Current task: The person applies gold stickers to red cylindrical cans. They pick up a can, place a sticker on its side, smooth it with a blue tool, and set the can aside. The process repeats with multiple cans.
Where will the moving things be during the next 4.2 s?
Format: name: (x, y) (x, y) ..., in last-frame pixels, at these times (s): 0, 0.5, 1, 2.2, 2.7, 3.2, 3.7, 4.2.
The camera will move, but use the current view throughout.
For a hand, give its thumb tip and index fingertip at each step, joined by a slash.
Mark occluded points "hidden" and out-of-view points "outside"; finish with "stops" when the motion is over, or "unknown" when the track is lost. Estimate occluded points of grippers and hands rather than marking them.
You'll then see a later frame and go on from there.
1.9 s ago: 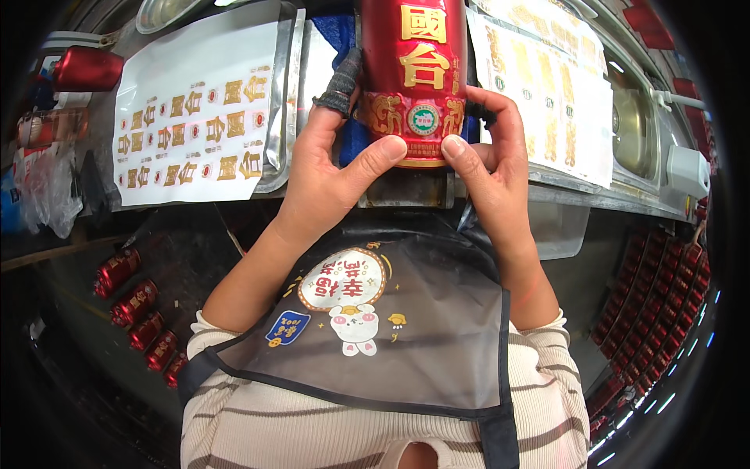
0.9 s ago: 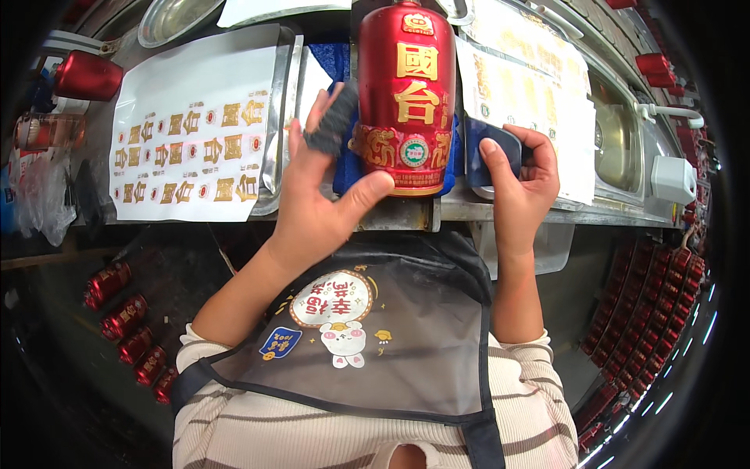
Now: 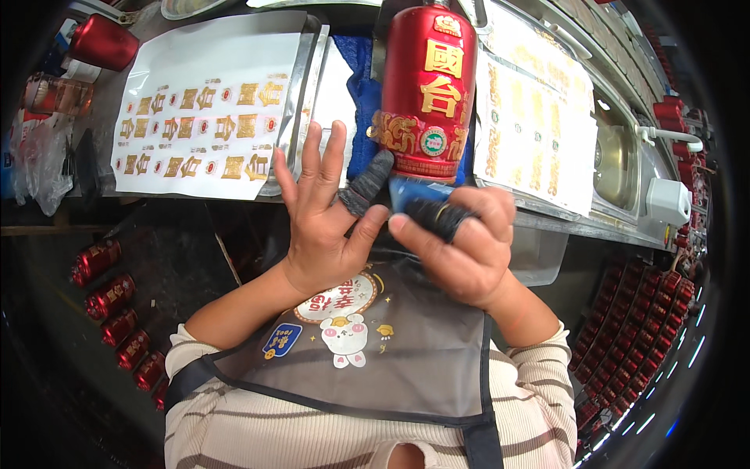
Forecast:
blue squeegee: (420, 199) (507, 181) (450, 264) (438, 177) (397, 166) (504, 133) (464, 170) (492, 160)
left hand: (379, 208)/(375, 176) (403, 187)/(374, 80) (419, 178)/(417, 78) (408, 119)/(390, 77) (323, 114)/(330, 69) (419, 186)/(444, 87) (416, 180)/(373, 68) (431, 191)/(405, 71)
right hand: (421, 238)/(401, 217) (506, 166)/(520, 144) (442, 255)/(423, 241) (424, 174)/(430, 151) (389, 199)/(373, 179) (493, 128)/(505, 112) (454, 165)/(470, 154) (498, 144)/(500, 134)

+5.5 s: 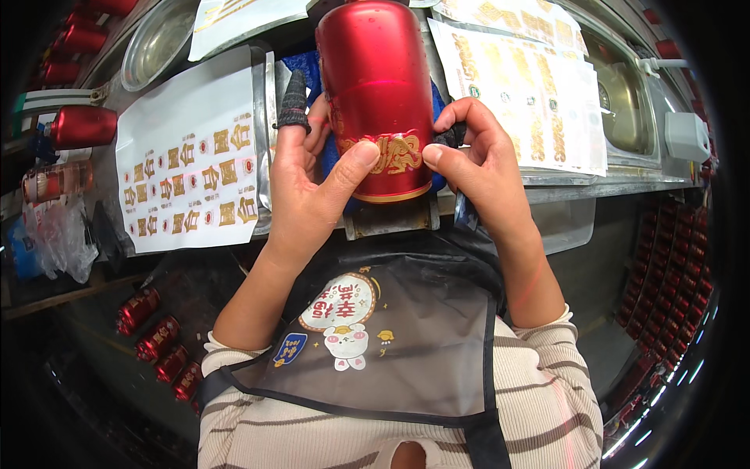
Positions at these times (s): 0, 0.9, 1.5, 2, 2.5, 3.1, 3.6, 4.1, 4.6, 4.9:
blue squeegee: (464, 205) (439, 215) (457, 208) (444, 216) (461, 170) (453, 160) (469, 131) (473, 119) (446, 209) (428, 197)
left hand: (375, 146)/(336, 91) (380, 145)/(337, 93) (384, 159)/(333, 98) (399, 200)/(334, 106) (402, 187)/(333, 104) (393, 191)/(330, 105) (393, 188)/(337, 107) (388, 188)/(335, 108) (379, 196)/(385, 144) (370, 187)/(358, 141)
right hand: (423, 151)/(441, 130) (417, 147)/(427, 150) (429, 134)/(445, 126) (414, 148)/(435, 131) (461, 152)/(469, 136) (446, 145)/(461, 127) (462, 123)/(478, 109) (469, 111)/(485, 99) (433, 201)/(446, 184) (423, 202)/(414, 190)

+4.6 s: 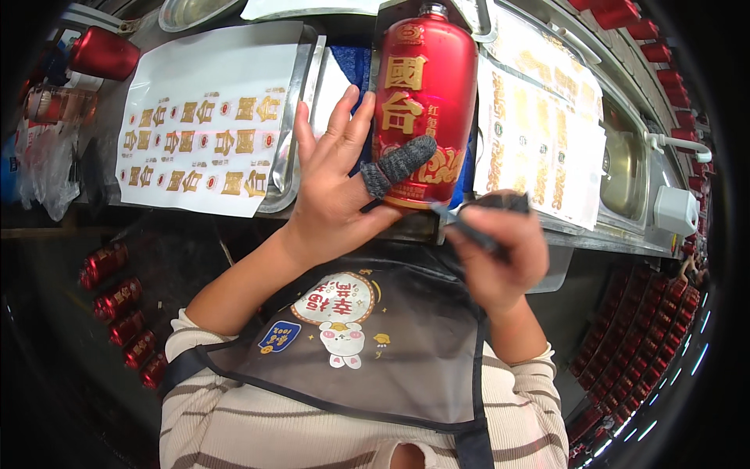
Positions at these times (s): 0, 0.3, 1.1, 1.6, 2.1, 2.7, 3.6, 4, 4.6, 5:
red can: (424, 109) (427, 108) (430, 108) (432, 103) (452, 115) (458, 132) (142, 321) (140, 319) hidden hidden
red can: (105, 55) (105, 55) (105, 55) (105, 55) (105, 55) (105, 55) (105, 55) (105, 55) (106, 43) (303, 95)
blue squeegee: (466, 226) (455, 212) (477, 178) (442, 190) (562, 152) (498, 235) (513, 202) (512, 210) (510, 220) hidden
left hand: (396, 201)/(420, 154) (390, 190)/(394, 143) (413, 187)/(429, 106) (421, 211)/(427, 137) (408, 28)/(413, 31) (419, 28)/(400, 37) (128, 322)/(129, 329) (111, 330)/(114, 334) (105, 19)/(76, 48) (235, 28)/outside
right hand: (453, 216)/(474, 204) (445, 216)/(448, 202) (461, 185)/(479, 166) (449, 221)/(431, 197) (571, 139)/(585, 112) (427, 238)/(482, 145) (470, 144)/(468, 77) (446, 159)/(446, 97) (505, 171)/(518, 135) (391, 214)/(409, 124)

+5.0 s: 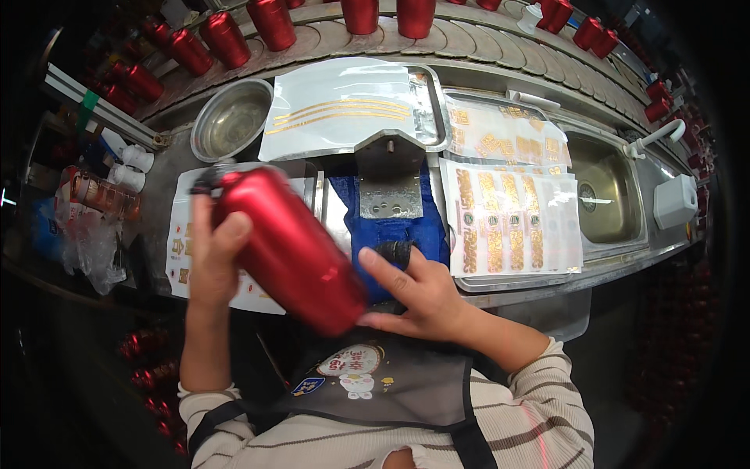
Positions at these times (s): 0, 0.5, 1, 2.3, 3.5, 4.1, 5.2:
red can: (287, 249) (394, 228) stops
blue squeegee: hidden hidden hidden (471, 285) (516, 323) (458, 328) (455, 325)
thin gold sticker strip: (342, 102) (342, 102) (341, 103) (295, 113) (450, 256) (414, 278) (416, 280)
left hand: (240, 215)/(234, 173) (414, 192)/(376, 181) (294, 133)/(271, 125) (245, 131)/(233, 118) (411, 252)/(410, 199) (383, 285)/(372, 253) (392, 286)/(360, 229)
right hand: (368, 318)/(358, 256) (411, 292)/(428, 228) (478, 263)/(495, 208) (466, 242)/(473, 199) (480, 272)/(486, 272) (437, 283)/(445, 290) (436, 281)/(443, 287)

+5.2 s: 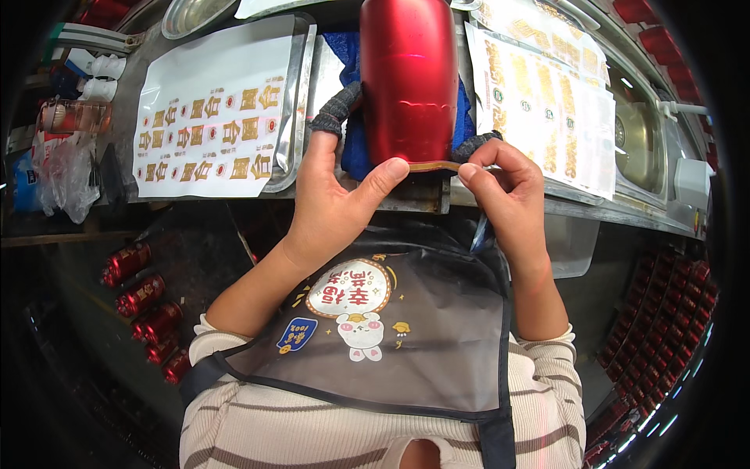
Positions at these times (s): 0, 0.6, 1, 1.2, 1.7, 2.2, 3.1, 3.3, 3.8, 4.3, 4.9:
blue squeegee: (480, 231) (482, 235) (485, 235) (484, 235) (480, 233) (457, 230) (472, 235) (475, 237) stops
thin gold sticker strip: (431, 165) (426, 169) (436, 169) (435, 168) (429, 168) (414, 167) (421, 168) (422, 168) (434, 168) (419, 169) (420, 165)
left hand: (403, 166)/(363, 88) (396, 163)/(359, 91) (406, 166)/(364, 89) (404, 167)/(363, 90) (393, 183)/(359, 110) (371, 203)/(382, 166) (411, 168)/(415, 151) (385, 177)/(395, 127) (376, 191)/(401, 168) (389, 180)/(391, 125) (407, 182)/(411, 168)
right hand: (462, 168)/(469, 178) (465, 171)/(472, 181) (469, 172)/(477, 182) (469, 171)/(477, 182) (459, 169)/(468, 180) (435, 167)/(458, 174) (457, 171)/(461, 172) (457, 175)/(462, 175) (465, 172)/(470, 177) (458, 173)/(462, 177) (460, 168)/(463, 172)

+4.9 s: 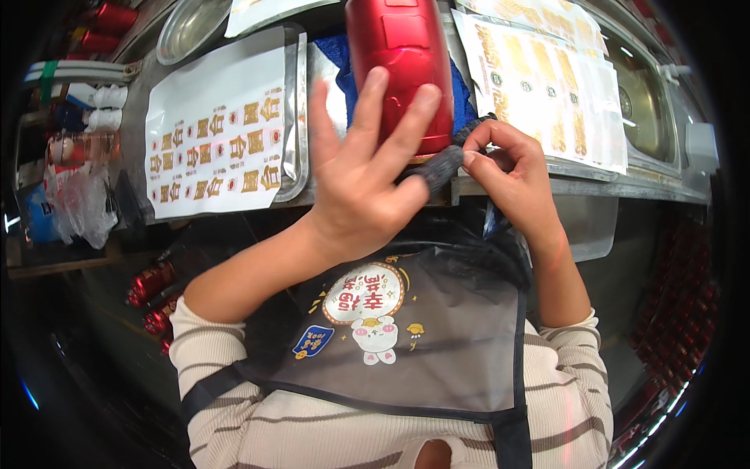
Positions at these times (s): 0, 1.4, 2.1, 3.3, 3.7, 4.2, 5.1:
blue squeegee: (491, 220) (488, 226) (489, 224) (488, 221) (481, 227) (483, 221) (433, 222)
thin gold sticker strip: (424, 157) (420, 163) (437, 161) (421, 163) (418, 165) (413, 162) (394, 165)
left hand: (413, 175)/(415, 161) (391, 181)/(378, 127) (418, 169)/(427, 126) (413, 172)/(433, 150) (393, 189)/(381, 140) (408, 178)/(430, 158) (385, 199)/(377, 168)
right hand: (465, 155)/(468, 160) (461, 162)/(468, 164) (461, 163)/(465, 163) (467, 159)/(469, 161) (456, 165)/(462, 167) (458, 159)/(462, 164) (411, 160)/(457, 138)

